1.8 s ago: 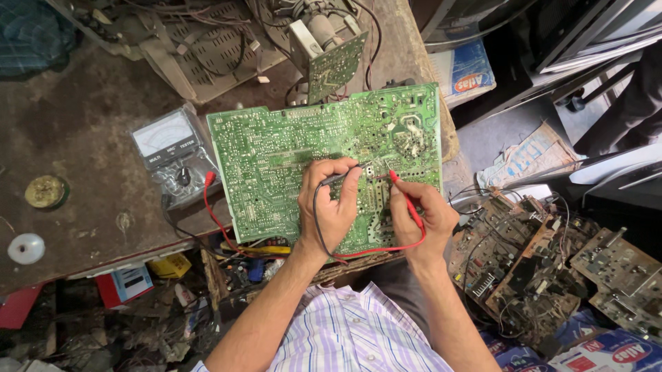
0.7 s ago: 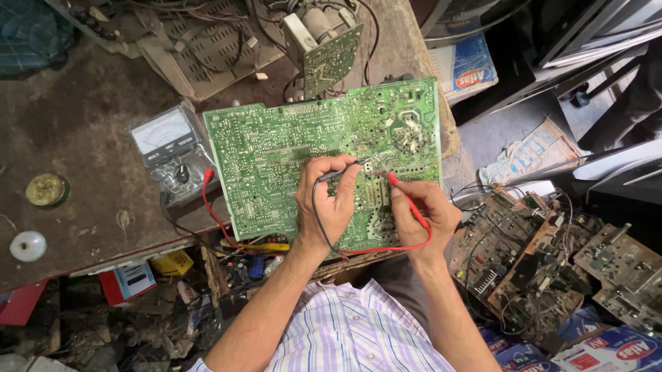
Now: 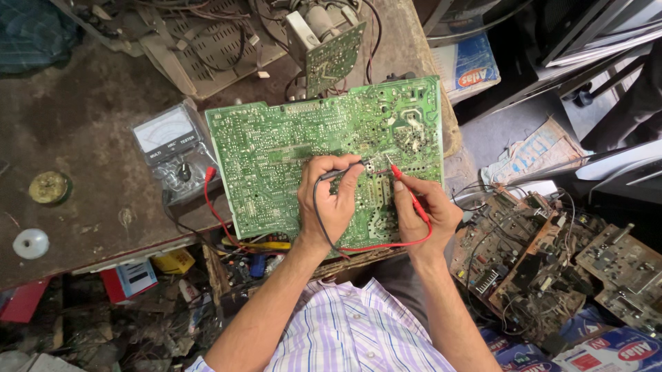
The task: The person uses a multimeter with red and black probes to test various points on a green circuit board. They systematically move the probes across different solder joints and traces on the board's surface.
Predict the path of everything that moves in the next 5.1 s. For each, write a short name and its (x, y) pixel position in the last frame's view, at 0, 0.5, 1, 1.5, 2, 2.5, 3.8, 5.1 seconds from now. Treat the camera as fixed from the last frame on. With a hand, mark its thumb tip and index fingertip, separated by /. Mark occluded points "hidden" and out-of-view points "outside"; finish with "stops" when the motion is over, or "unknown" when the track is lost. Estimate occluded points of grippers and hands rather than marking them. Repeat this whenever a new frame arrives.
black multimeter probe: (343, 169) (344, 169) (343, 170) (343, 170) (343, 172) (347, 171) (350, 139) (350, 140)
left hand: (359, 167)/(343, 165) (359, 167)/(345, 165) (357, 168)/(345, 164) (357, 168)/(346, 166) (358, 170)/(348, 167) (360, 170)/(347, 166) (364, 144)/(354, 132) (362, 145)/(352, 131)
right hand: (401, 184)/(405, 177) (400, 184)/(404, 177) (393, 187)/(398, 180) (390, 187)/(395, 180) (392, 188)/(396, 181) (393, 186)/(398, 179) (394, 185)/(397, 180) (388, 184)/(391, 177)

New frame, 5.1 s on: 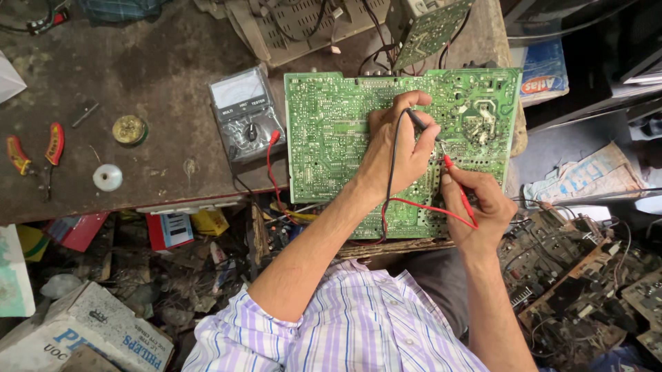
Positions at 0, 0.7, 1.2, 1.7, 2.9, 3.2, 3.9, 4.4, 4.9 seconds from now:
red multimeter probe: (459, 187) (460, 188) (460, 188) (461, 189) (494, 175) (486, 150) stops
black multimeter probe: (421, 124) (420, 125) (420, 124) (420, 126) (381, 177) (384, 180) stops
left hand: (433, 131)/(425, 116) (435, 131)/(426, 114) (433, 132)/(427, 118) (434, 133)/(427, 120) (399, 176)/(391, 167) (402, 181)/(394, 171) stops
right hand: (450, 176)/(455, 170) (450, 178)/(455, 171) (450, 177)/(455, 170) (451, 178)/(456, 172) (482, 166)/(494, 155) (474, 139)/(483, 132) (476, 138)/(479, 131) (471, 138)/(479, 131) (472, 141)/(477, 137)

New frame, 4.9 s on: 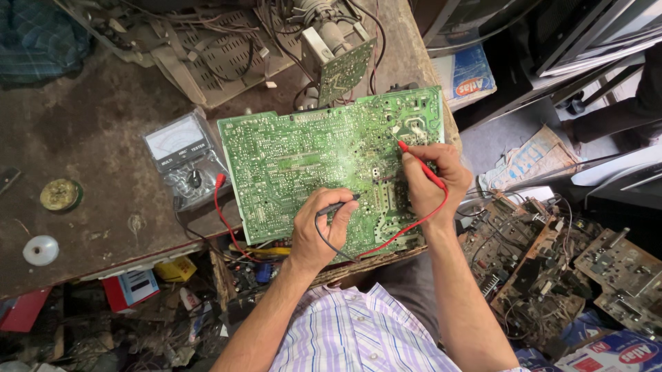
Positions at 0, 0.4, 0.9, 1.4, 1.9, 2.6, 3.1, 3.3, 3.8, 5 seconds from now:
red multimeter probe: (422, 164) (420, 162) (423, 162) (423, 160) (426, 167) (463, 224) (464, 231) (472, 224) (458, 176) (451, 179)
right hand: (409, 154)/(412, 150) (407, 153)/(411, 147) (409, 151)/(413, 145) (410, 150)/(413, 144) (413, 160)/(416, 154) (453, 213)/(459, 207) (454, 224)/(463, 214) (461, 212)/(470, 204) (450, 166)/(453, 159) (441, 170)/(445, 158)

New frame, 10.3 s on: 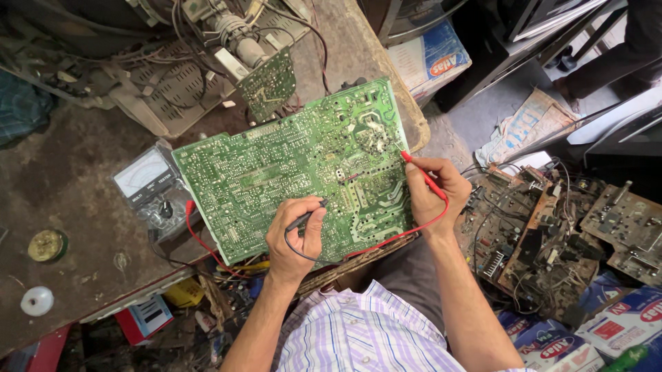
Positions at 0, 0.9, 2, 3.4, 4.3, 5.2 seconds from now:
red multimeter probe: (425, 176) (431, 155) (432, 160) (429, 158) (428, 159) (441, 229)
right hand: (413, 165)/(416, 161) (414, 150)/(420, 141) (412, 153)/(425, 151) (409, 151)/(420, 150) (410, 153)/(420, 152) (420, 221)/(424, 215)

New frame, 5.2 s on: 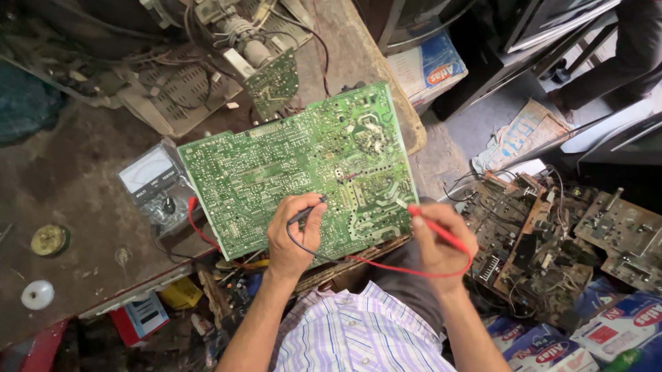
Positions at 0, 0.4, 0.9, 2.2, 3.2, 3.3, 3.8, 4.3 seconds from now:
red multimeter probe: (439, 228) (454, 248) (425, 173) (446, 252) (316, 298) (322, 292) (344, 280) (390, 256)
black multimeter probe: (306, 211) (308, 217) (307, 221) (304, 224) (227, 326) (222, 325) (222, 304) (217, 236)
left hand: (323, 204)/(314, 200) (325, 208)/(314, 204) (325, 213)/(312, 209) (319, 214)/(310, 212) (251, 310)/(241, 298) (245, 311)/(234, 298) (244, 290)/(234, 282) (236, 226)/(226, 221)
right hand: (419, 220)/(422, 214) (444, 242)/(449, 236) (414, 169)/(418, 163) (437, 249)/(439, 241) (295, 299)/(297, 292) (302, 293)/(302, 285) (326, 277)/(326, 263) (377, 250)/(380, 237)

